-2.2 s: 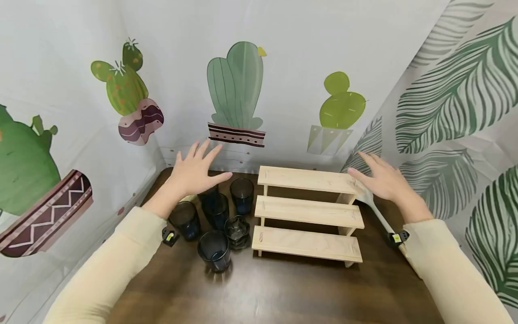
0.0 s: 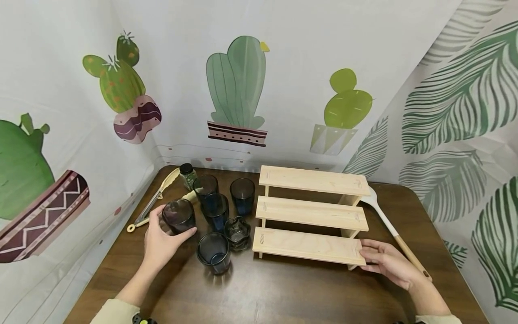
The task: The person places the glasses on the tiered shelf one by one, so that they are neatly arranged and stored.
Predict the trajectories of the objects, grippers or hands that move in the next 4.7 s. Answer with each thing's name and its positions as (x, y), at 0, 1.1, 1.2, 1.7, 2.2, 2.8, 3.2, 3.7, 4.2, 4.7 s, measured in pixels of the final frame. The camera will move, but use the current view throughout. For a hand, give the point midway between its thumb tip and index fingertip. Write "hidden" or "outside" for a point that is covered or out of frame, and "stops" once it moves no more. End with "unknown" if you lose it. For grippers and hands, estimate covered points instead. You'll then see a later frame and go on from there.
smoky blue tumbler: (180, 219) (222, 161) (236, 155) (304, 152) (343, 158) (351, 163) stops
left hand: (181, 218) (226, 156) (239, 150) (308, 146) (347, 152) (353, 157) (347, 147) (313, 140) (257, 179) (222, 225)

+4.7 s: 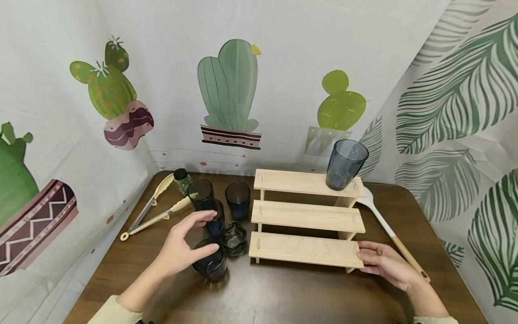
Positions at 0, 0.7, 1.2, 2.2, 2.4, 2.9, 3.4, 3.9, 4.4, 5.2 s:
smoky blue tumbler: (210, 260) (209, 260) (209, 259) (206, 255) (208, 251) (221, 213) (260, 168) (281, 157) (287, 160) (288, 160)
left hand: (216, 230) (209, 259) (213, 264) (212, 260) (213, 254) (227, 216) (261, 171) (280, 156) (286, 161) (263, 156)

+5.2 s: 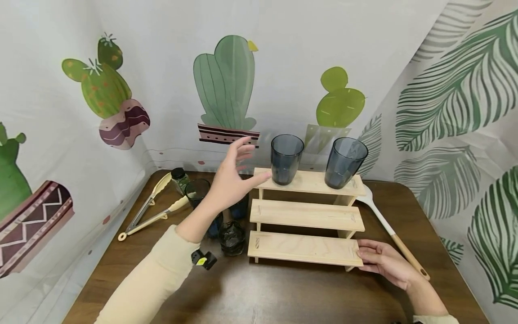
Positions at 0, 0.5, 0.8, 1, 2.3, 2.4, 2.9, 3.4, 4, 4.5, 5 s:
smoky gray tumbler: (211, 225) (211, 225) (211, 225) (211, 225) (208, 217) (207, 217) (193, 220) (196, 217) (245, 208) (304, 203) (337, 203)
left hand: (261, 155) (221, 189) (207, 206) (205, 211) (209, 216) (207, 216) (193, 217) (196, 214) (247, 204) (306, 200) (340, 199)

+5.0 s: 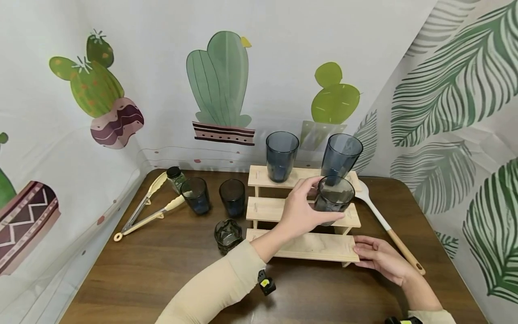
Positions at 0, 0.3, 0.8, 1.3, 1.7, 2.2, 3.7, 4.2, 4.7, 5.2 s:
smoky gray tumbler: (196, 195) (196, 195) (196, 195) (196, 195) (196, 195) (196, 195) (195, 196) (195, 198) (192, 197) (213, 191)
left hand: (335, 196) (341, 194) (342, 194) (323, 200) (289, 200) (236, 191) (195, 190) (195, 193) (192, 190) (215, 187)

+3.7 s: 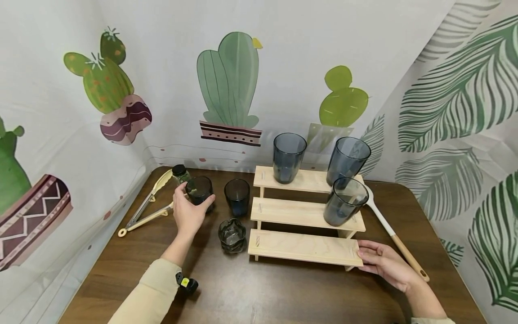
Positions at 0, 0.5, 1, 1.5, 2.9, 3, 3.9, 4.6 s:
smoky gray tumbler: (201, 194) (200, 197) (198, 195) (220, 191) (286, 196) stops
left hand: (200, 189) (200, 192) (198, 188) (222, 186) (289, 189) (288, 188) (239, 185) (238, 193)

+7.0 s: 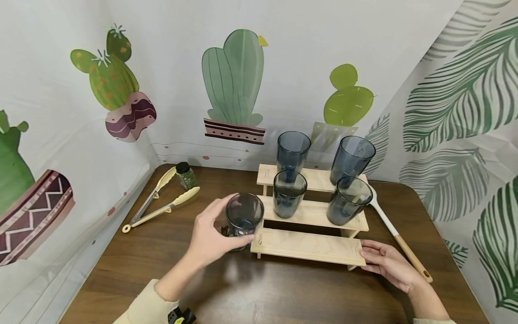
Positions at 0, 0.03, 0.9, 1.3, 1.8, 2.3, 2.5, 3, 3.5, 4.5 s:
smoky gray tumbler: (244, 215) (247, 217) (324, 240) (340, 242) (346, 241) stops
left hand: (247, 217) (250, 219) (326, 243) (341, 243) (347, 242) (347, 243) (340, 248) (289, 244) (243, 229) (237, 233)

